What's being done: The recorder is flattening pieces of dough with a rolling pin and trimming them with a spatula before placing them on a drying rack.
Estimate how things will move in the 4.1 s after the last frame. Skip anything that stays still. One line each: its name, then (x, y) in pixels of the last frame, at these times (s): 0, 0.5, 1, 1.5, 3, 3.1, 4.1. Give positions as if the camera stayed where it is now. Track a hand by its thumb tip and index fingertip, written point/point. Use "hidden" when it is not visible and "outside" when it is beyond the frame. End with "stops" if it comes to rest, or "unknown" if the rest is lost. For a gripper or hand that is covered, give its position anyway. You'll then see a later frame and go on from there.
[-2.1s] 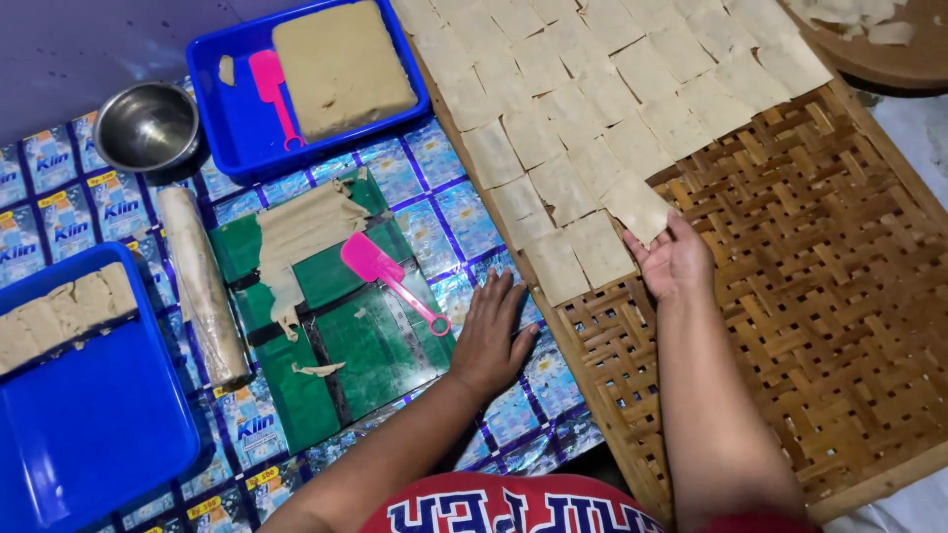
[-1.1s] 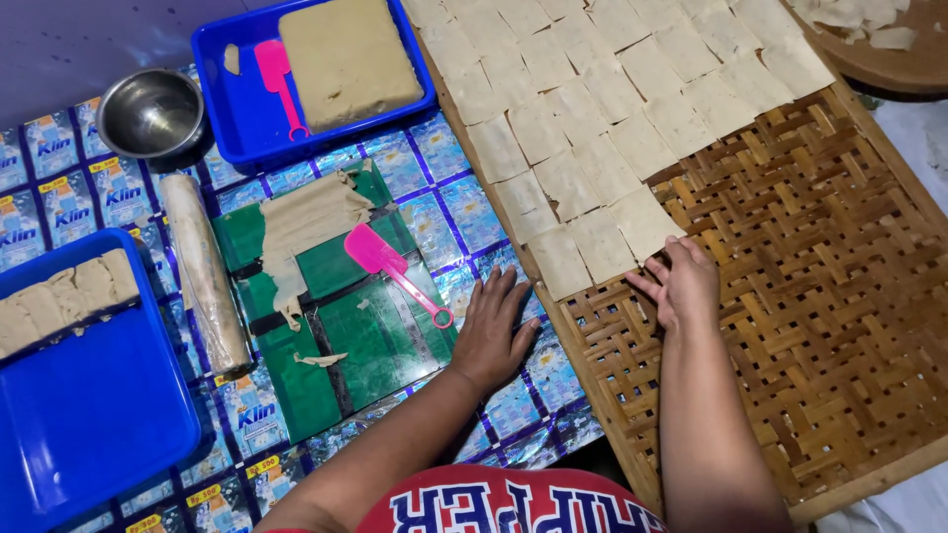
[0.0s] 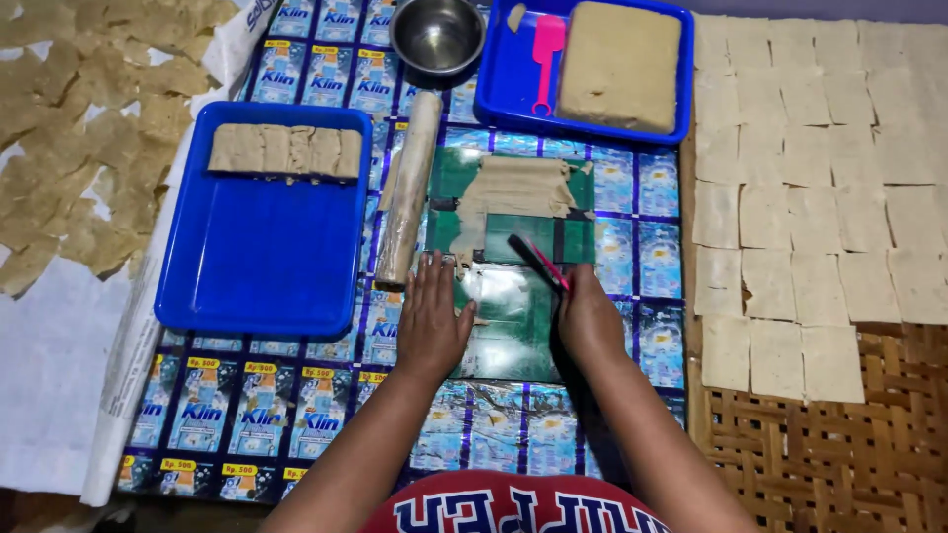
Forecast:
plastic-wrapped rolling pin: (409, 188) (409, 188) (409, 188) (409, 188) (462, 209) (493, 212) (508, 194)
pink plastic spatula: (551, 271) (498, 251) (469, 249) (530, 237) (619, 240) stops
ragged piece of flattened dough: (517, 190) (517, 190) (513, 187) (501, 159) stops
left hand: (472, 302)/(454, 264) (461, 299)/(435, 257) (461, 297)/(439, 259) (456, 292)/(440, 258) (419, 265)/(418, 212) (456, 246)/(464, 199) (459, 147)/(446, 174)
right hand: (567, 296)/(569, 283) (524, 288)/(508, 254) (475, 287)/(482, 239) (527, 259)/(532, 239) (557, 204)/(567, 163) (541, 201)/(557, 170) (562, 169)/(574, 188)

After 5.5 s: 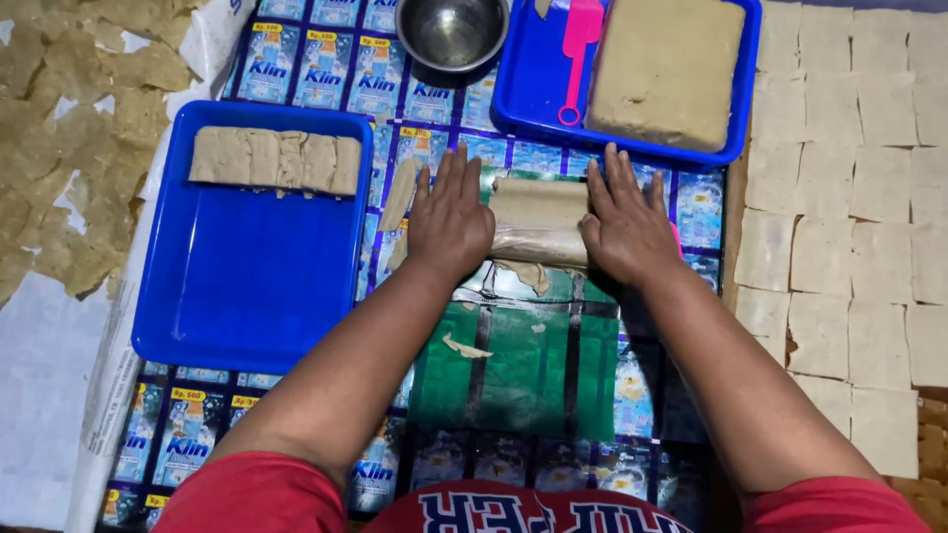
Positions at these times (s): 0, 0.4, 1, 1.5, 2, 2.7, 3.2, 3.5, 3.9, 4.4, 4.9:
plastic-wrapped rolling pin: (536, 243) (535, 261) (533, 259) (535, 242) (528, 268) (543, 210) (523, 259) (521, 282) (525, 277) (529, 242) (528, 279)
ragged piece of flattened dough: (539, 212) (539, 230) (537, 224) (533, 263) (538, 230) (543, 241) (541, 222) (538, 228) (537, 221) (535, 215) (539, 223)
left hand: (478, 207)/(476, 162) (486, 234)/(477, 198) (485, 235)/(478, 201) (483, 180)/(474, 140) (512, 293)/(488, 236) (499, 251)/(475, 214) (484, 281)/(474, 234) (492, 292)/(475, 252) (475, 263)/(470, 230) (480, 194)/(468, 161) (478, 270)/(466, 230)
right hand: (586, 217)/(590, 165) (587, 245)/(595, 197) (582, 247)/(590, 199) (584, 190)/(593, 137) (579, 254)/(593, 210) (552, 282)/(558, 282) (623, 225)/(625, 213) (581, 272)/(600, 236) (579, 280)/(598, 241) (581, 207)/(603, 171) (580, 284)/(613, 247)

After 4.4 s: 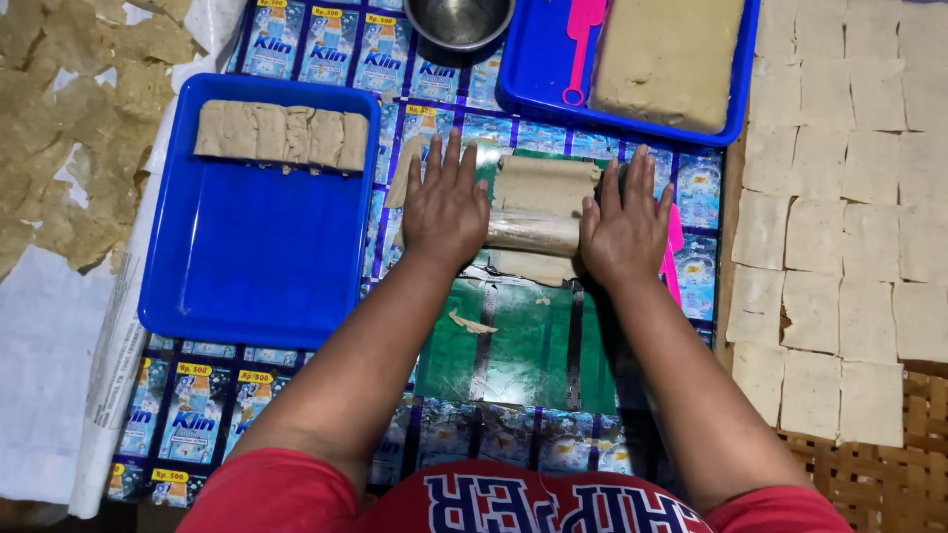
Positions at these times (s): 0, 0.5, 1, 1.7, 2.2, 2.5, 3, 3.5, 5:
plastic-wrapped rolling pin: (533, 232) (532, 270) (532, 208) (537, 254) (541, 279) (546, 216) (551, 221) (478, 191) (410, 202)
pink plastic spatula: (671, 261) (671, 261) (671, 261) (671, 261) (671, 261) (671, 261) (670, 247) (704, 269) (548, 217)
ragged piece of flattened dough: (541, 204) (546, 212) (531, 233) (550, 211) (549, 230) (547, 239) (533, 222) stops
left hand: (485, 181)/(473, 147) (482, 260)/(470, 218) (480, 137)/(466, 91) (486, 238)/(474, 204) (489, 269)/(474, 228) (500, 160)/(484, 123) (521, 179)/(495, 142) (454, 267)/(420, 227) (397, 271)/(388, 255)
right hand: (587, 198)/(611, 161) (584, 277)/(620, 240) (596, 158)/(616, 107) (589, 260)/(617, 224) (583, 287)/(621, 245) (602, 170)/(620, 127) (668, 238)/(703, 227) (674, 259)/(678, 245) (517, 218)/(520, 211)

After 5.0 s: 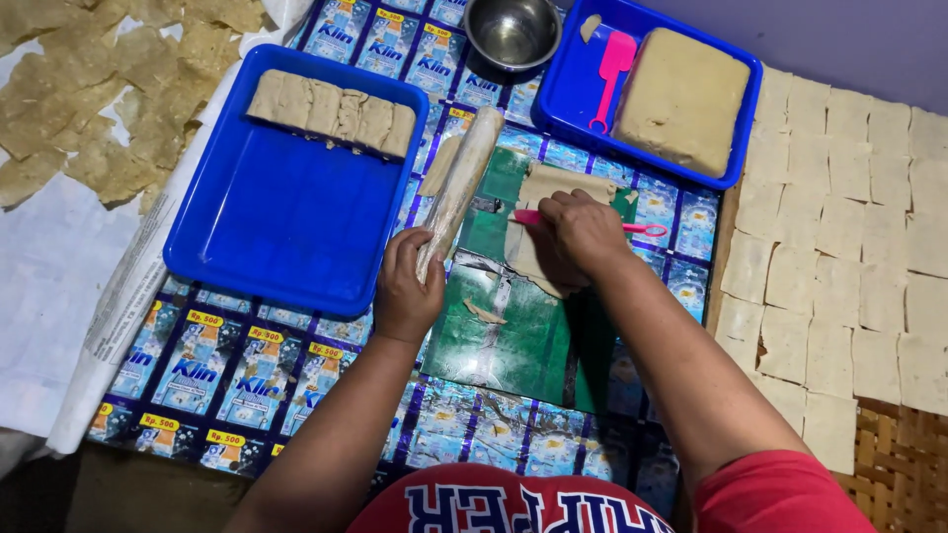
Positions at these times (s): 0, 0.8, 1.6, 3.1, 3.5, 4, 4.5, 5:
pink plastic spatula: (581, 224) (659, 293) (596, 274) (592, 290) (561, 297) (522, 303) (524, 278) (595, 293)
right hand: (544, 225)/(548, 220) (624, 290)/(621, 284) (558, 273)/(562, 270) (593, 260)/(605, 265) (560, 268)/(572, 272) (521, 277)/(533, 279) (527, 247)/(537, 249) (589, 310)/(590, 275)

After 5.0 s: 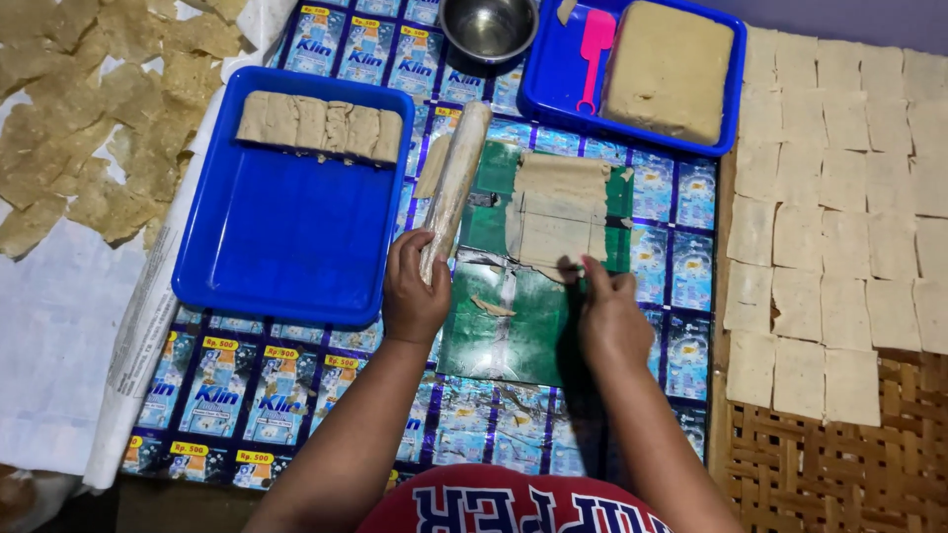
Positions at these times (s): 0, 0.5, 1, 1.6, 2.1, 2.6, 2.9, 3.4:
pink plastic spatula: (595, 280) (663, 260) (628, 290) (578, 329) (561, 325) (550, 330) (526, 314) (549, 307)
left hand: (438, 256)/(433, 237) (435, 265)/(432, 249) (435, 273)/(432, 257) (440, 273)/(435, 252) (437, 271)/(432, 248) (438, 270)/(432, 249) (438, 270)/(432, 249) (442, 277)/(450, 260)
right hand: (591, 298)/(589, 262) (626, 242)/(627, 244) (600, 286)/(605, 295) (565, 326)/(571, 330) (556, 322)/(554, 328) (546, 324)/(546, 327) (520, 313)/(528, 316) (544, 306)/(549, 311)

